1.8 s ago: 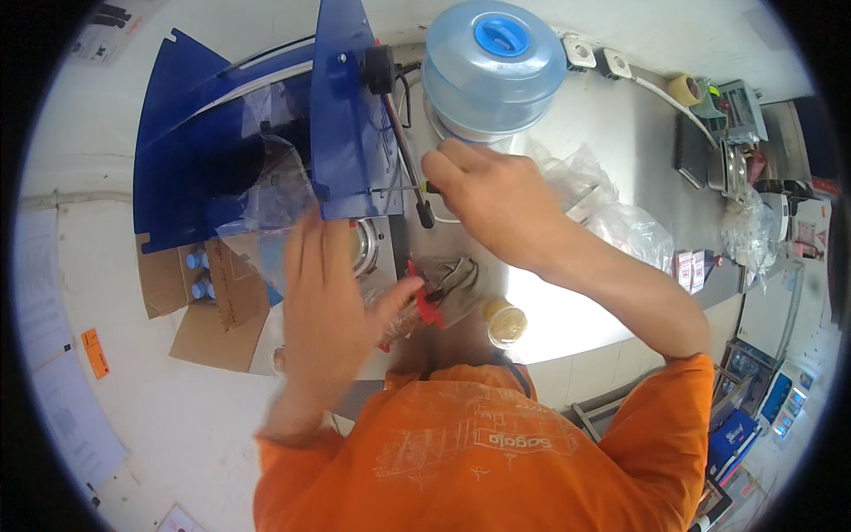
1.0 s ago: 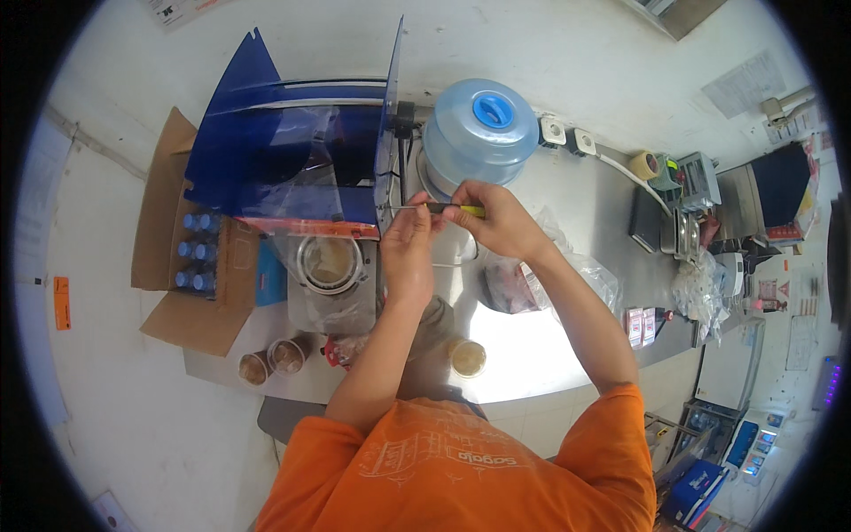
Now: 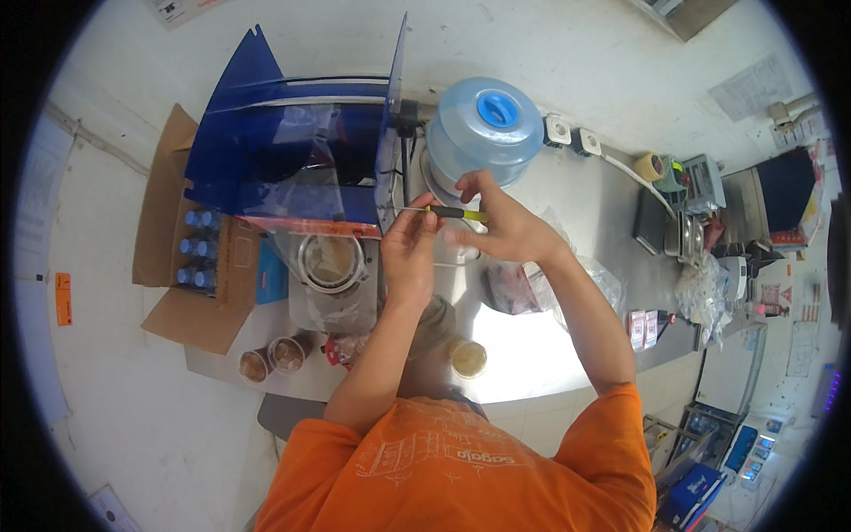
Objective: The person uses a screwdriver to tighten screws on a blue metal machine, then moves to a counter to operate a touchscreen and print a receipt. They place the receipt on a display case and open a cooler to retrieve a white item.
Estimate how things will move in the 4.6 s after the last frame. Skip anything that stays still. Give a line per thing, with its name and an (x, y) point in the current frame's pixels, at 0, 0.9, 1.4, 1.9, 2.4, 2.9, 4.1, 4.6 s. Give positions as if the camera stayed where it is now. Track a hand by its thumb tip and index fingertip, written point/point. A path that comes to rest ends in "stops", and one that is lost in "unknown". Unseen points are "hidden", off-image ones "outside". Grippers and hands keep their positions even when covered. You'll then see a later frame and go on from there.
left hand: (432, 214)/(431, 198) (377, 212)/(383, 197) (378, 212)/(384, 197) (381, 212)/(386, 198) (383, 212)/(388, 198) (389, 213)/(396, 198) (386, 213)/(391, 196) (381, 215)/(389, 198)
right hand: (453, 223)/(463, 206) (445, 228)/(457, 194) (447, 226)/(461, 194) (454, 225)/(463, 193) (458, 221)/(466, 185) (457, 218)/(464, 197) (461, 216)/(468, 197) (454, 230)/(463, 203)

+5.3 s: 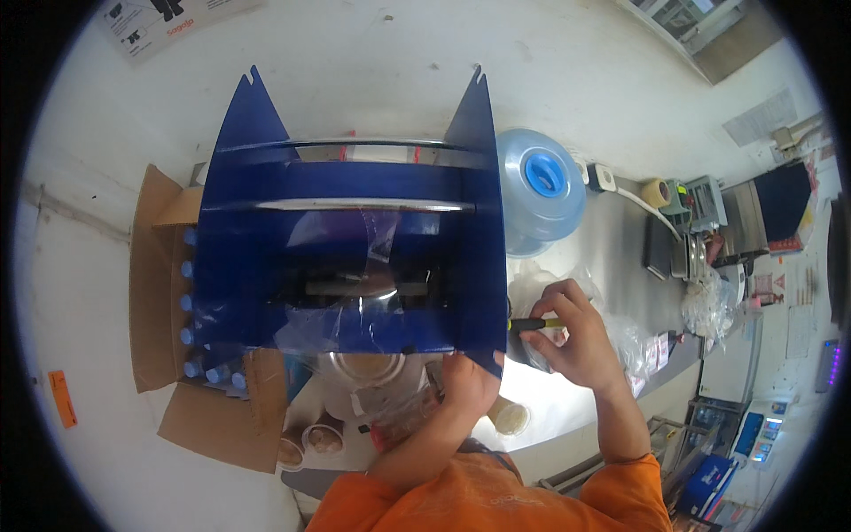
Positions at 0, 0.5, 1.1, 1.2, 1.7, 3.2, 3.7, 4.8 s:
black and yellow screwdriver: (521, 325) (517, 321) (522, 327) (537, 332) (566, 396) (458, 314) (465, 308) (455, 317)
left hand: (462, 338)/(469, 314) (454, 337)/(462, 318) (468, 332)/(486, 316) (462, 322)/(479, 312) (462, 296)/(460, 298) (401, 333)/(399, 323) (454, 311)/(456, 302) (417, 354)/(408, 319)
right hand: (530, 332)/(536, 318) (535, 330)/(542, 310) (543, 338)/(549, 318) (556, 347)/(563, 328) (573, 409)/(581, 401) (468, 330)/(477, 317) (478, 317)/(482, 304) (460, 330)/(464, 321)

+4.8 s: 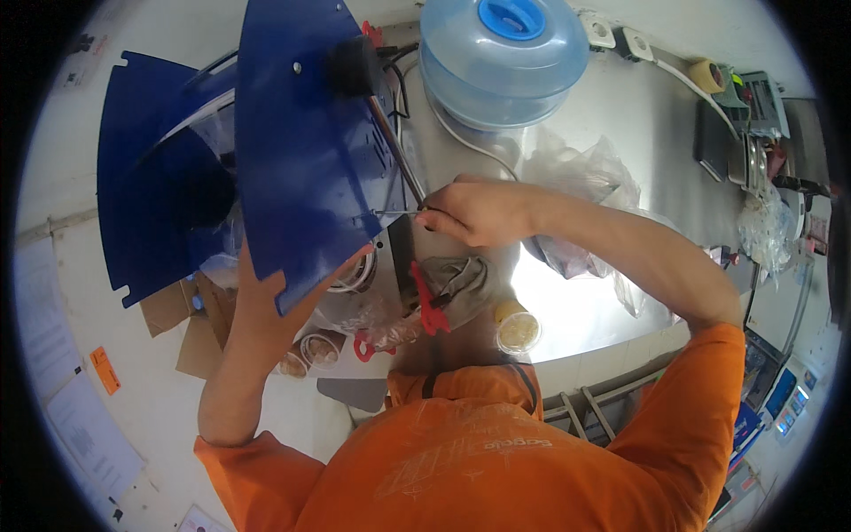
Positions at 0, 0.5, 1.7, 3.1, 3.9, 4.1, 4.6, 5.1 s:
black and yellow screwdriver: (420, 210) (427, 200) (439, 201) (436, 201) (433, 197) (437, 196) (436, 203) (461, 188)
left hand: (343, 262)/(328, 221) (329, 257)/(328, 225) (439, 207)/(446, 189) (381, 216)/(386, 199) (380, 208)/(387, 190) stops
right hand: (422, 227)/(439, 215) (443, 209)/(450, 197) (454, 213)/(464, 180) (453, 222)/(462, 174) (458, 208)/(460, 165) (453, 203)/(462, 172) (451, 227)/(468, 176) (469, 195)/(485, 190)

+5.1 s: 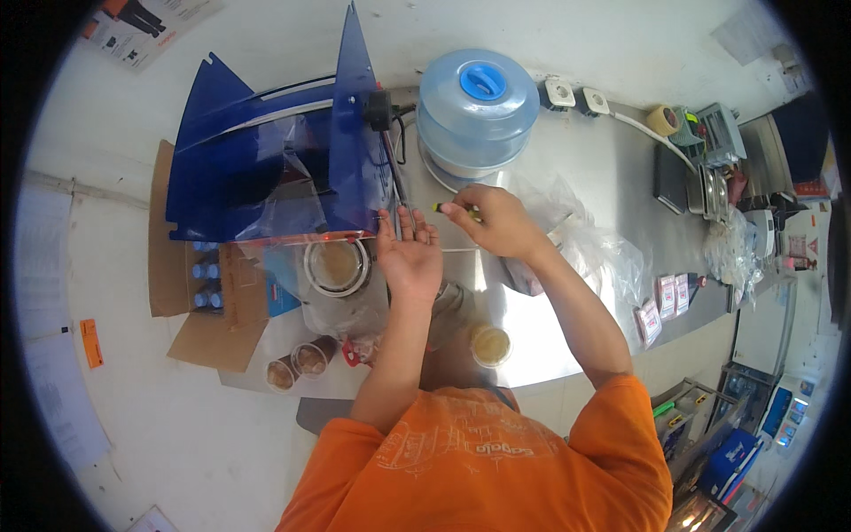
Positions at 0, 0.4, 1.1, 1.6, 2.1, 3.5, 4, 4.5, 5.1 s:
black and yellow screwdriver: (441, 207) (470, 214) (432, 226) (422, 223) (420, 219) (421, 219) (422, 221) (419, 217) (463, 208)
left hand: (381, 220)/(385, 210) (379, 217)/(389, 212) (378, 223)/(380, 205) (378, 223)/(382, 212) (379, 224)/(383, 212) (378, 220)/(383, 209) (377, 223)/(381, 210) (375, 219)/(381, 206) (407, 222)/(415, 210)
right hand: (447, 210)/(460, 212) (477, 217)/(480, 226) (448, 229)/(454, 231) (439, 225)/(446, 229) (431, 223)/(436, 208) (429, 216)/(438, 204) (425, 227)/(437, 210) (419, 233)/(429, 202) (467, 215)/(473, 212)

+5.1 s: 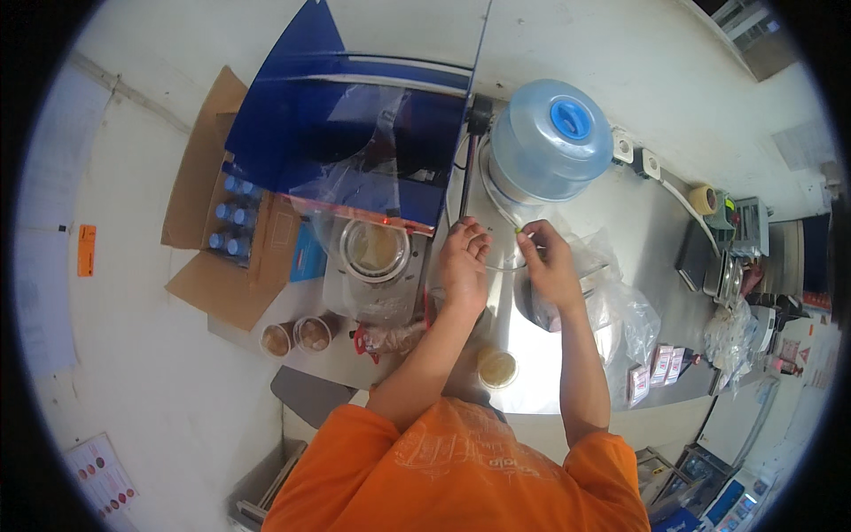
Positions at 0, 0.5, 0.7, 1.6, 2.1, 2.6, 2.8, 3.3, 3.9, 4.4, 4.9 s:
black and yellow screwdriver: (519, 231) (515, 244) (512, 246) (495, 267) (495, 272) (500, 274) (503, 272) (503, 275) (520, 291) stops
left hand: (461, 227)/(470, 218) (499, 244)/(504, 236) (504, 255)/(508, 246) (465, 295)/(465, 291) (471, 284)/(472, 281) (488, 278)/(488, 274) (484, 278)/(484, 274) (486, 278)/(486, 274) (487, 279)/(489, 276) (473, 279)/(478, 276) (455, 270)/(463, 260)
right hand: (521, 239)/(525, 237) (516, 253)/(520, 248) (512, 254)/(515, 249) (493, 274)/(503, 263) (495, 276)/(504, 265) (499, 278)/(510, 269) (498, 283)/(512, 271) (498, 284)/(514, 271) (492, 285)/(496, 280) (477, 289)/(484, 283) (467, 272)/(475, 263)

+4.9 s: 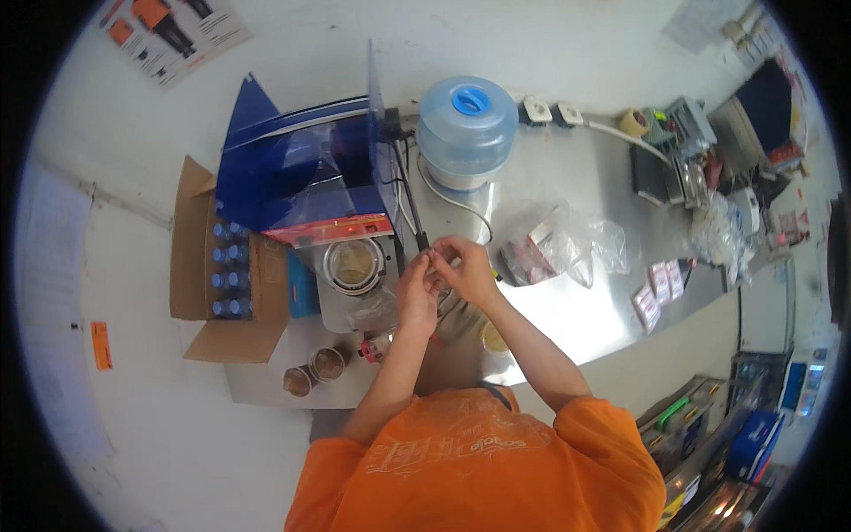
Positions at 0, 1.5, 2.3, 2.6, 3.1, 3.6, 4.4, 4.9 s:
metal lever with black grip: (407, 186) (407, 186) (446, 206) (517, 164) (576, 171) (432, 213) (416, 217) (426, 154)
left hand: (424, 260)/(429, 251) (393, 303)/(395, 290) (386, 168)/(363, 161) (367, 194)/(351, 175) (303, 275)/(294, 258) (452, 268)/(445, 256) (424, 271)/(450, 263) (393, 125)/(448, 110)
right hand: (433, 256)/(437, 247) (438, 238)/(443, 235) (451, 118)/(449, 120) (585, 101)/(572, 103) (646, 125)/(633, 126) (429, 102)/(412, 120) (387, 107)/(398, 127) (387, 100)/(388, 129)

